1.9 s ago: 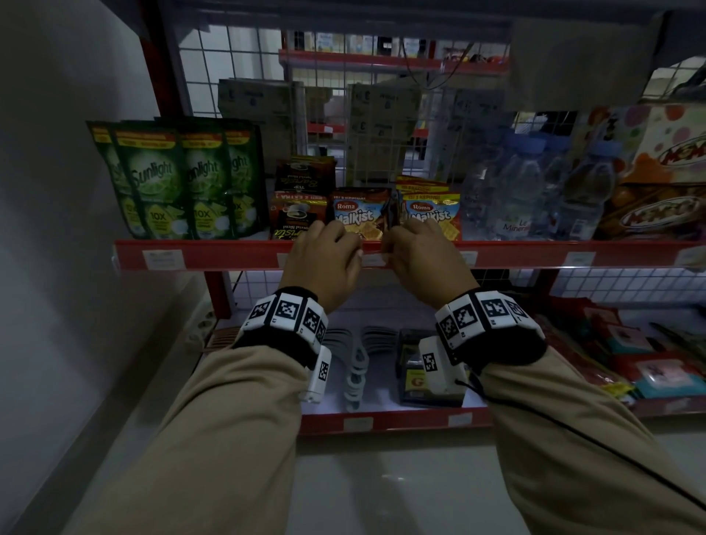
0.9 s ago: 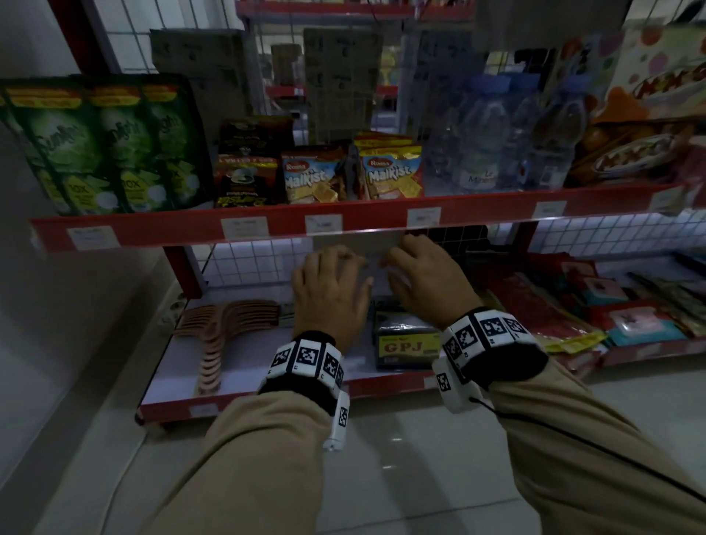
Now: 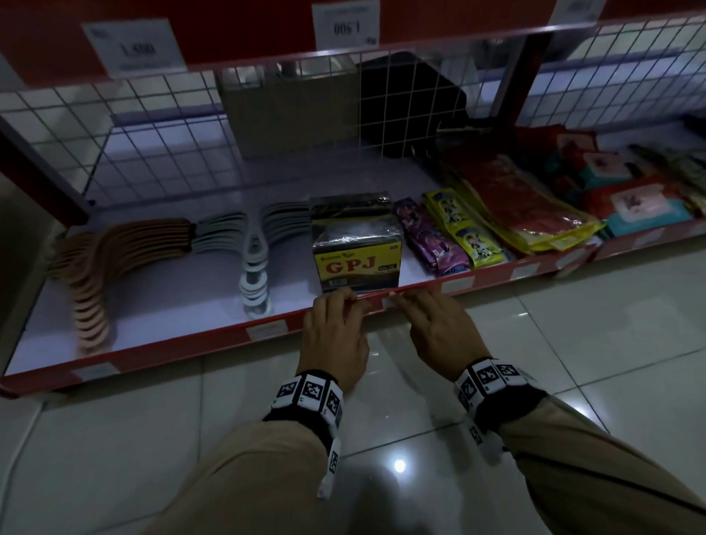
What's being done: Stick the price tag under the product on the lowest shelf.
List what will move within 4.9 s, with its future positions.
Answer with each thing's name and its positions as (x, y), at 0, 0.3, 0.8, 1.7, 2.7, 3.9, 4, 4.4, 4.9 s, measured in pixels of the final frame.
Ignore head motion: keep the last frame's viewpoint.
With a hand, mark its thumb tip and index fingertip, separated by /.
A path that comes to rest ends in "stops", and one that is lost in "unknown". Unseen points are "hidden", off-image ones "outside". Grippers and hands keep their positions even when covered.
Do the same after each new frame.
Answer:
small white price tag: (389, 301) (389, 301) (390, 302) (394, 289) (381, 298) (373, 309) (372, 311) (374, 309) (368, 315)
left hand: (361, 338)/(360, 306) (361, 338)/(359, 305) (366, 336)/(368, 305) (370, 306)/(365, 290) (349, 312)/(356, 290) (349, 319)/(354, 306) (347, 319)/(355, 302) (347, 326)/(356, 302) (340, 312)/(342, 284)
right hand: (420, 327)/(397, 296) (413, 310)/(400, 292) (413, 314)/(400, 292) (408, 288)/(408, 280) (391, 296)/(386, 293) (394, 306)/(392, 302) (395, 306)/(391, 301) (397, 314)/(394, 298) (416, 293)/(409, 273)

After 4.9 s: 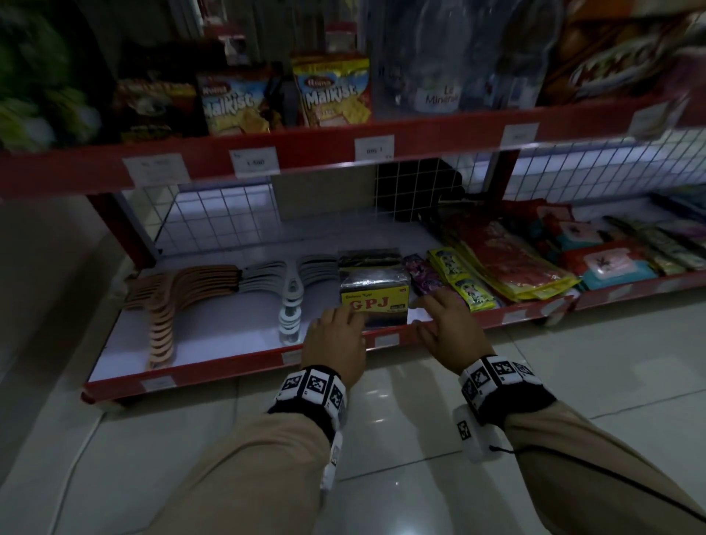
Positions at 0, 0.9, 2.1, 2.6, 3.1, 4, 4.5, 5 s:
white 1.500 price tag: (374, 148) (374, 148) (370, 149) (364, 117) (356, 116) (357, 152) (354, 152) (350, 152)
left hand: (360, 337)/(362, 315) (336, 166)/(333, 125) (338, 157)/(337, 136) (331, 137)/(336, 111) (324, 127)/(326, 122) (329, 139)/(327, 138) (318, 152)/(323, 138) (312, 151)/(312, 144)
right hand: (420, 324)/(414, 308) (369, 150)/(386, 129) (368, 154)/(368, 131) (374, 114)/(375, 94) (374, 101)/(370, 99) (376, 136)/(370, 134) (378, 136)/(374, 132) (394, 155)/(396, 125)

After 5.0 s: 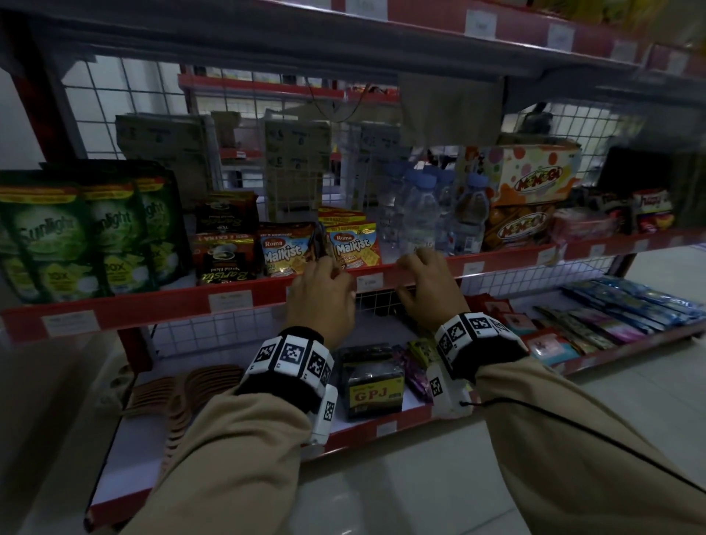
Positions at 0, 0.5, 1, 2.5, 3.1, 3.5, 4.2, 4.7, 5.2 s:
white 3.500 price tag: (473, 268) (473, 268) (473, 268) (476, 250) (469, 255) (459, 256) (452, 271) stops
left hand: (351, 290)/(347, 282) (435, 294)/(430, 278) (457, 283)/(453, 263) (465, 271)/(457, 261) (465, 261)/(458, 261) (455, 268)/(448, 262) (442, 274)/(443, 269) (446, 270)/(442, 268) (439, 277)/(443, 267)
right hand: (401, 288)/(401, 268) (476, 293)/(474, 282) (479, 283)/(476, 261) (485, 249)/(489, 247) (484, 247)/(478, 245) (471, 250)/(470, 251) (471, 266)/(463, 264) (470, 268)/(465, 261) (478, 266)/(470, 260)

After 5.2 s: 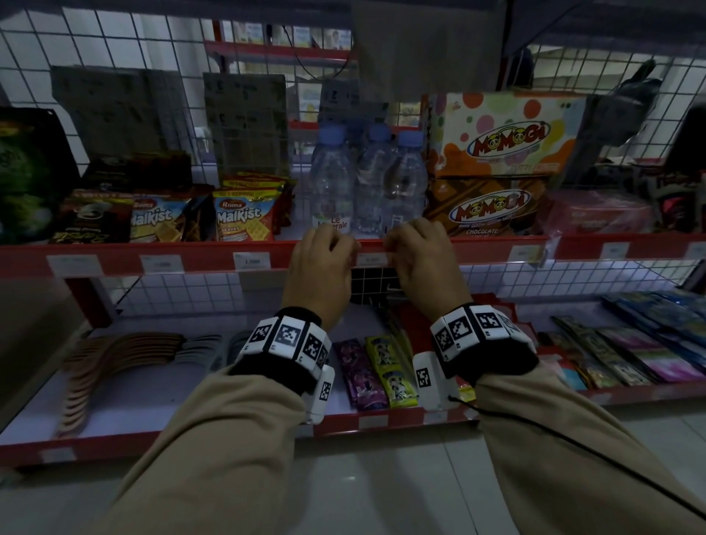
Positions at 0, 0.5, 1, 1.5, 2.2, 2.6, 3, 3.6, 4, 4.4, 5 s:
left hand: (341, 263)/(349, 252) (349, 310)/(353, 262) (356, 421)/(363, 393) (352, 446)/(359, 413) (349, 448)/(359, 418) (354, 444)/(359, 419) (354, 439)/(358, 418) (361, 417)/(356, 416) (357, 421)/(354, 419) (359, 423)/(356, 417) (364, 424)/(358, 419)
right hand: (398, 255)/(390, 246) (402, 284)/(401, 268) (396, 412)/(388, 397) (394, 457)/(383, 422) (382, 446)/(383, 421) (386, 447)/(383, 424) (381, 423)/(380, 419) (368, 421)/(372, 413) (389, 398)/(387, 395) (385, 406)/(379, 404) (390, 420)/(387, 413)

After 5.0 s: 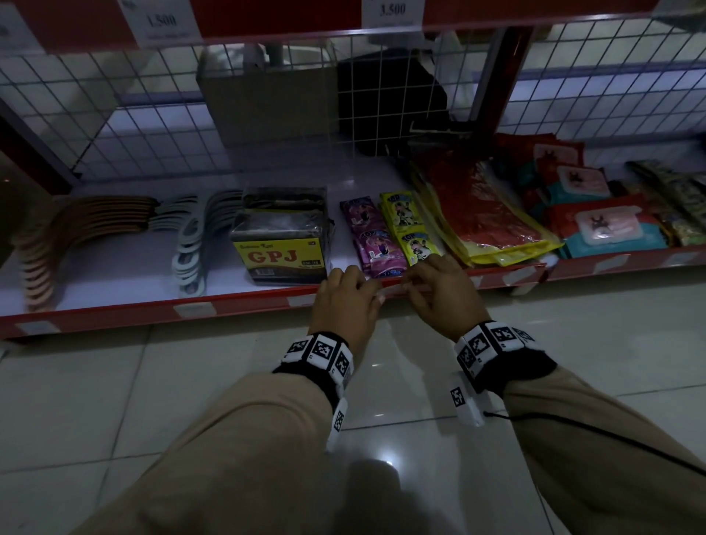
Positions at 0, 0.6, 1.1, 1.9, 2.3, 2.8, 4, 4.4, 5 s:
small white price tag: (393, 289) (395, 290) (421, 289) stops
left hand: (379, 293)/(371, 287) (378, 293)/(373, 285) (373, 299)/(374, 286) (428, 308)/(441, 281) (426, 307)/(440, 281) (440, 283)/(433, 265) (433, 290)/(430, 277) stops
right hand: (411, 288)/(408, 281) (420, 294)/(419, 287) (449, 295)/(446, 283) (473, 290)/(468, 279) (470, 291)/(468, 283) (460, 272)/(461, 261) (462, 276)/(455, 272) (462, 288)/(461, 280) (467, 287)/(464, 281)

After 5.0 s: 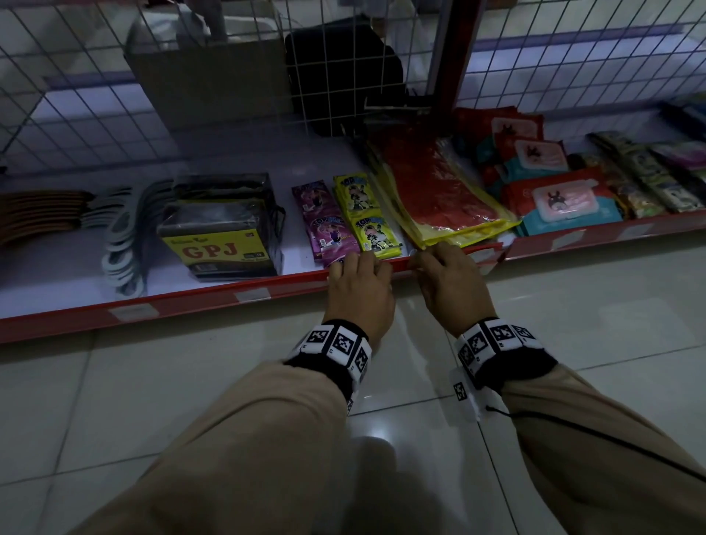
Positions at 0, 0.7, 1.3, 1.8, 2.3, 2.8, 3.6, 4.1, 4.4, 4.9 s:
left hand: (388, 282)/(381, 265) (380, 298)/(386, 263) (435, 146)/(430, 117) outside outside outside outside outside outside outside
right hand: (421, 272)/(419, 266) (432, 297)/(425, 265) (472, 185)/(471, 139) (582, 9)/outside outside outside outside outside outside outside

